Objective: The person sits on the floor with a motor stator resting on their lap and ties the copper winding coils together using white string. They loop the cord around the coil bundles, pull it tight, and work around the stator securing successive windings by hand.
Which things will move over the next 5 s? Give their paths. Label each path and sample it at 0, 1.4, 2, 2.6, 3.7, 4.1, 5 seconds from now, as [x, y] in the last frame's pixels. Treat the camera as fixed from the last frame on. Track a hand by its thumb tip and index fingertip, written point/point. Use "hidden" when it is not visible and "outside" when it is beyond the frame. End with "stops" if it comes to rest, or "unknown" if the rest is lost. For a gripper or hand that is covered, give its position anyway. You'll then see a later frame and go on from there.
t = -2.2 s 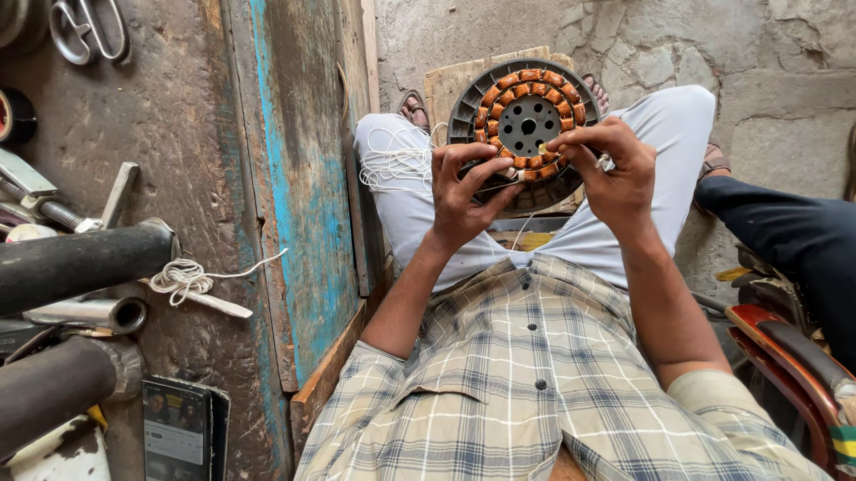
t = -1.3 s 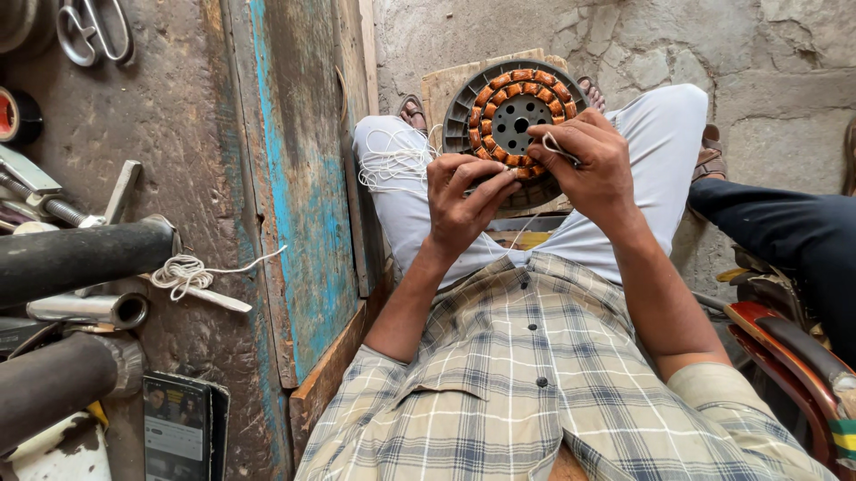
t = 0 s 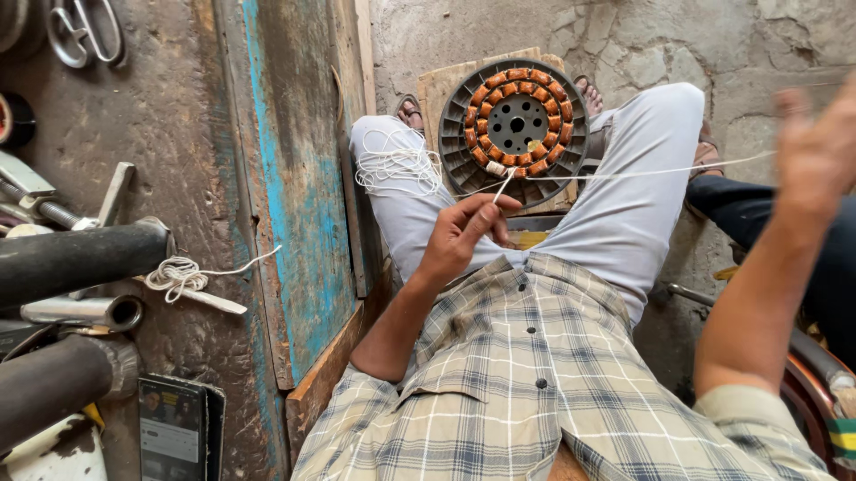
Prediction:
long white string: [401, 167] [445, 138] [572, 160] [588, 149] [593, 147] [600, 147] [608, 147]
left hand: [491, 210]/[514, 208] [551, 183]/[558, 182] [565, 190]/[571, 188] [583, 180]/[589, 181] [593, 173]/[600, 173] [600, 174]/[605, 174] [615, 168]/[619, 168]
right hand: [746, 95]/[809, 55] [678, 176]/[666, 165] [777, 121]/[783, 84] [831, 78]/[854, 43] [846, 57]/outside [754, 143]/[754, 136] [677, 173]/[675, 157]

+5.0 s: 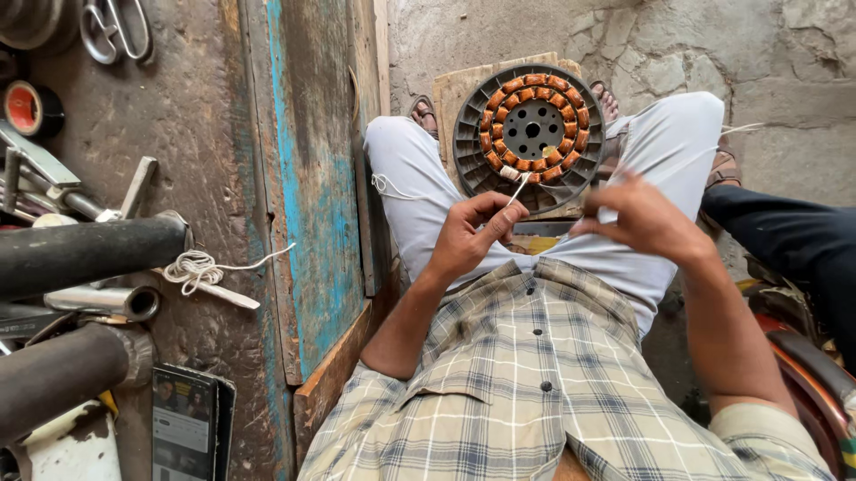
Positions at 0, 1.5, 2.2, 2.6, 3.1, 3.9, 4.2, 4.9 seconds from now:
long white string: [519, 188] [567, 181] [638, 165] [641, 171] [629, 178] [630, 181] [635, 181] [639, 181]
left hand: [513, 214]/[523, 213] [512, 218]/[521, 217] [493, 195]/[519, 196] [516, 154]/[523, 140] [509, 211]/[518, 185] [522, 206]/[525, 189] [527, 205]/[532, 194] [529, 200]/[527, 193]
right hand: [592, 217]/[592, 199] [605, 193]/[624, 137] [526, 215]/[516, 190] [519, 207]/[526, 199] [533, 211]/[537, 188] [543, 211]/[549, 208] stops

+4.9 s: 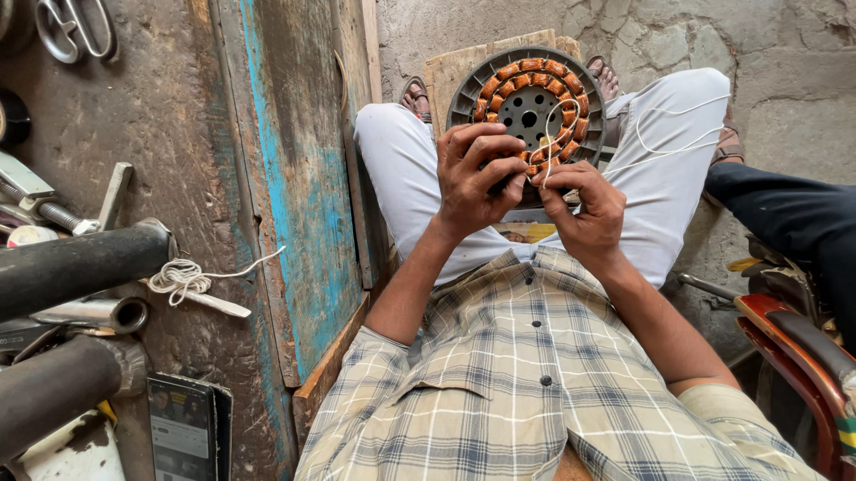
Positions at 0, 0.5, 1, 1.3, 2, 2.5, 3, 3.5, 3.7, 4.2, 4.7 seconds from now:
long white string: [638, 147] [638, 149] [643, 146] [645, 144] [572, 141] [638, 149] [632, 202] [622, 182] [619, 183] [618, 180] [604, 187]
left hand: [524, 171]/[521, 164] [528, 181]/[521, 165] [537, 174]/[523, 159] [537, 175]/[529, 164] [534, 181]/[528, 167] [523, 178]/[517, 166] [521, 180]/[514, 166] [531, 186]/[521, 169] [526, 183]/[520, 168] [524, 191]/[523, 183] [512, 192]/[507, 179]
right hand: [541, 187]/[549, 182] [534, 190]/[542, 187] [532, 152]/[539, 146] [538, 152]/[543, 145] [587, 159]/[607, 107] [771, 124]/[805, 97] [551, 237]/[551, 229] [543, 257]/[526, 258] [546, 243]/[533, 256] [531, 242]/[522, 259] [537, 236]/[517, 259]

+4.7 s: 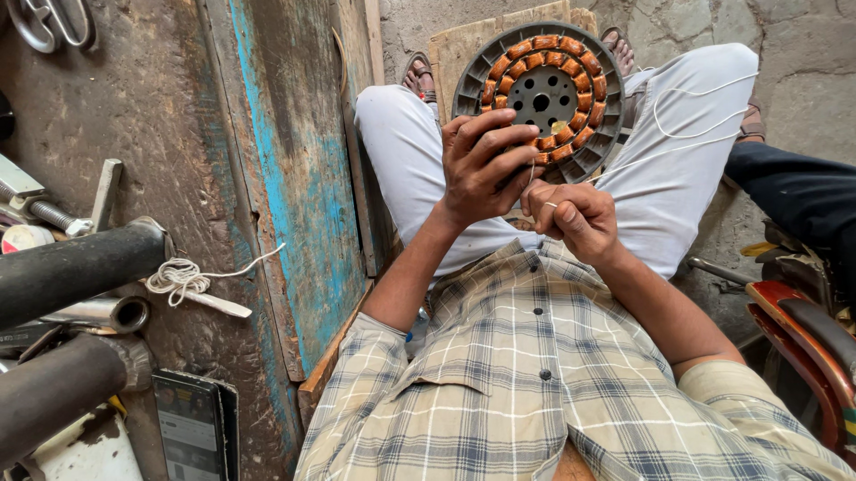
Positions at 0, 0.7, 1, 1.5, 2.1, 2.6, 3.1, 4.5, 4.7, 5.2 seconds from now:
long white string: [639, 159] [634, 168] [632, 175] [633, 170] [637, 163] [643, 161] [612, 231] [613, 129] [559, 150] [551, 144]
left hand: [541, 165]/[537, 151] [528, 176]/[531, 160] [526, 179]/[531, 161] [528, 174]/[528, 155] [534, 171]/[531, 164] [537, 198]/[540, 181] [549, 241]/[547, 232] [567, 189]/[560, 134] [529, 151]/[539, 155] [579, 181]/[578, 155]
right hand: [568, 209]/[545, 232] [555, 227]/[536, 245] [557, 237]/[536, 254] [527, 267]/[516, 268] [525, 252]/[517, 257] [531, 258]/[529, 241] [682, 233]/[682, 221] [596, 186]/[604, 171] [601, 165]/[606, 147] [571, 183]/[578, 166]

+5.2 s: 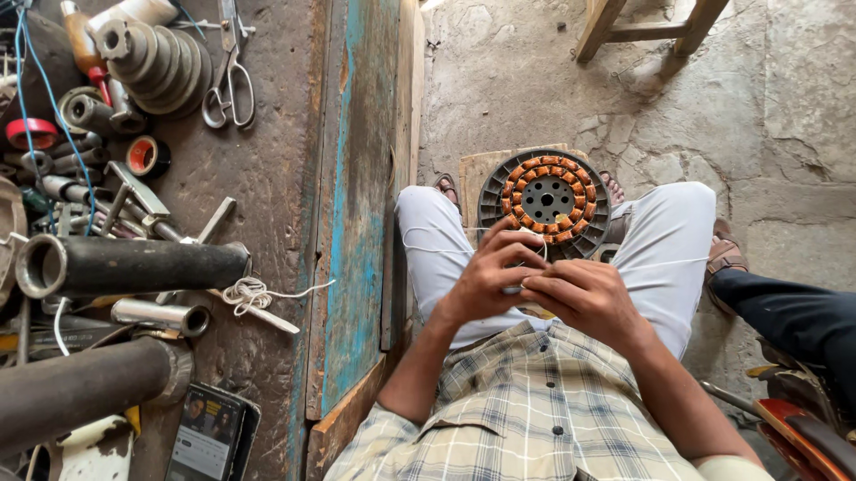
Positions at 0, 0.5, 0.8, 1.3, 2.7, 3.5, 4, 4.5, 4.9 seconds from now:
long white string: [515, 261] [523, 236] [521, 247] [443, 233] [445, 226] [451, 227] [465, 229] [450, 225] [452, 231]
left hand: [541, 296]/[539, 273] [518, 280]/[512, 233] [450, 236]/[465, 245] [543, 287]/[556, 264] [520, 252]/[524, 255] [395, 211]/[403, 207] [481, 233]/[486, 241] [547, 279]/[550, 267] [555, 307]/[551, 259]
right hand: [533, 297]/[538, 282] [565, 275]/[569, 266] [584, 260]/[589, 250] [558, 288]/[561, 276] [584, 266]/[587, 255] [606, 252]/[610, 243] [593, 258]/[599, 250] [577, 280]/[581, 270] [576, 289]/[579, 278]

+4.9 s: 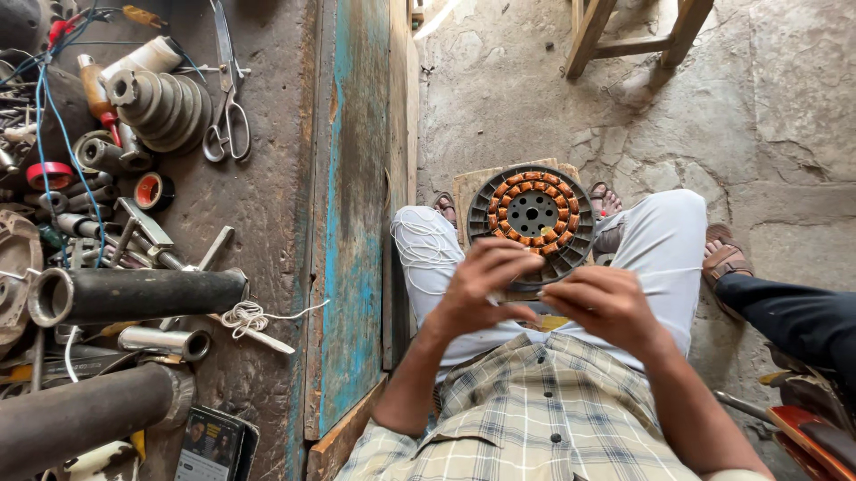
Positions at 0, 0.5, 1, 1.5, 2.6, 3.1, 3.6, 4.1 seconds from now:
left hand: [530, 322]/[523, 272] [416, 235]/[400, 221] [395, 240]/[409, 248] [483, 272]/[485, 272] [533, 331]/[534, 279] [487, 282]/[495, 276] [574, 351]/[568, 344] [549, 289]/[549, 272]
right hand: [553, 302]/[555, 291] [632, 253]/[639, 246] [639, 239]/[646, 231] [594, 273]/[599, 262] [554, 310]/[555, 296] [583, 279]/[581, 267] [615, 262]/[603, 248] [556, 296]/[548, 280]

